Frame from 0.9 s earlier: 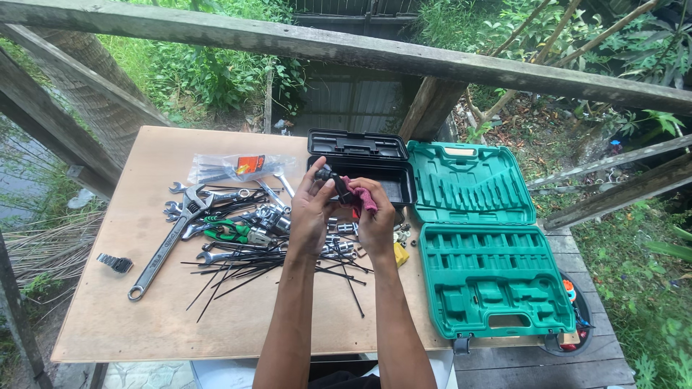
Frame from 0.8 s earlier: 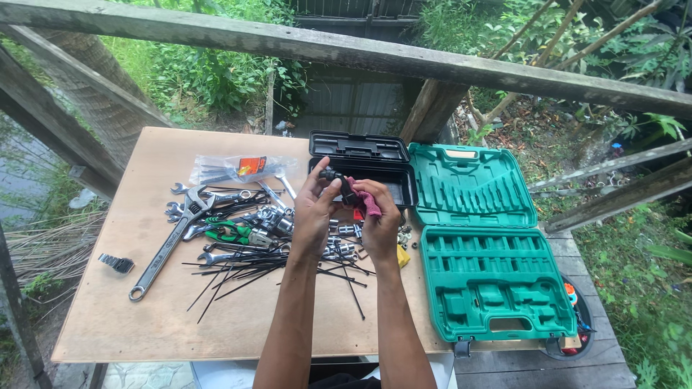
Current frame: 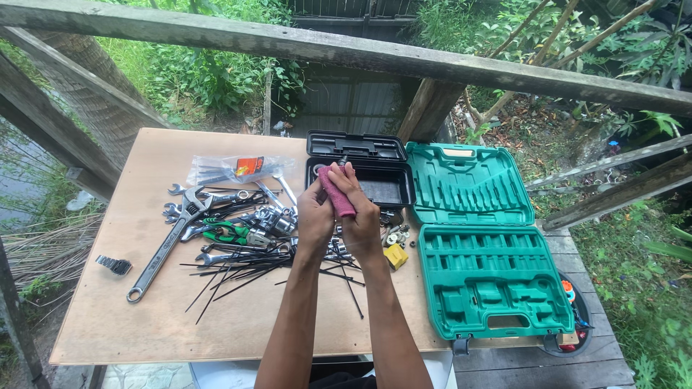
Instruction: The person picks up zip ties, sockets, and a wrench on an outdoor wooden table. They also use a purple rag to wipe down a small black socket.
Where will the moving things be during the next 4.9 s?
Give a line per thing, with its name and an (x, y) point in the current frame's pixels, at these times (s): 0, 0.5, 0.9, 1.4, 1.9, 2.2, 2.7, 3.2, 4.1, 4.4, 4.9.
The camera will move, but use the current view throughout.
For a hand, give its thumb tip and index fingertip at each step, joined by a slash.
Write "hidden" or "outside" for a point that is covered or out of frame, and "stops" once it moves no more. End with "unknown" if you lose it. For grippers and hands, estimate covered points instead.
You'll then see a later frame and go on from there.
small black socket tool: (342, 168) (330, 174) (334, 177) (338, 180) (343, 178) (347, 177) (351, 183) (340, 188) (339, 190) (336, 186) (345, 183)
purple rag: (336, 192) (368, 188) (344, 188) (379, 175) (350, 183) (369, 197) (368, 179) (368, 189) (354, 184) (366, 187) (373, 183)
left hand: (340, 184)/(342, 168) (321, 179)/(322, 158) (340, 187)/(342, 169) (334, 186)/(337, 168) (336, 181)/(346, 171) (341, 176)/(353, 168) (347, 178)/(355, 167) (332, 181)/(349, 175) (338, 176)/(347, 172) (333, 173)/(341, 164) (341, 180)/(348, 177)
right hand: (335, 192)/(331, 170) (365, 188)/(365, 169) (343, 193)/(339, 168) (377, 177)/(380, 156) (352, 189)/(349, 170) (356, 192)/(353, 177) (366, 181)/(366, 162) (369, 187)/(363, 172) (354, 187)/(354, 165) (369, 185)/(370, 168) (373, 183)/(371, 173)

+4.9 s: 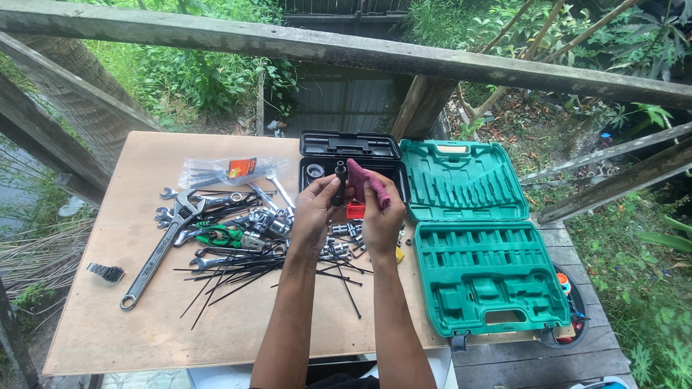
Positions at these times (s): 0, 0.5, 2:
purple rag: (367, 183) (363, 181) (350, 194)
left hand: (335, 180)/(342, 177) (356, 194)/(348, 168) (347, 197)/(337, 171)
right hand: (367, 182)/(365, 172) (356, 187)/(356, 168) (349, 195)/(341, 185)

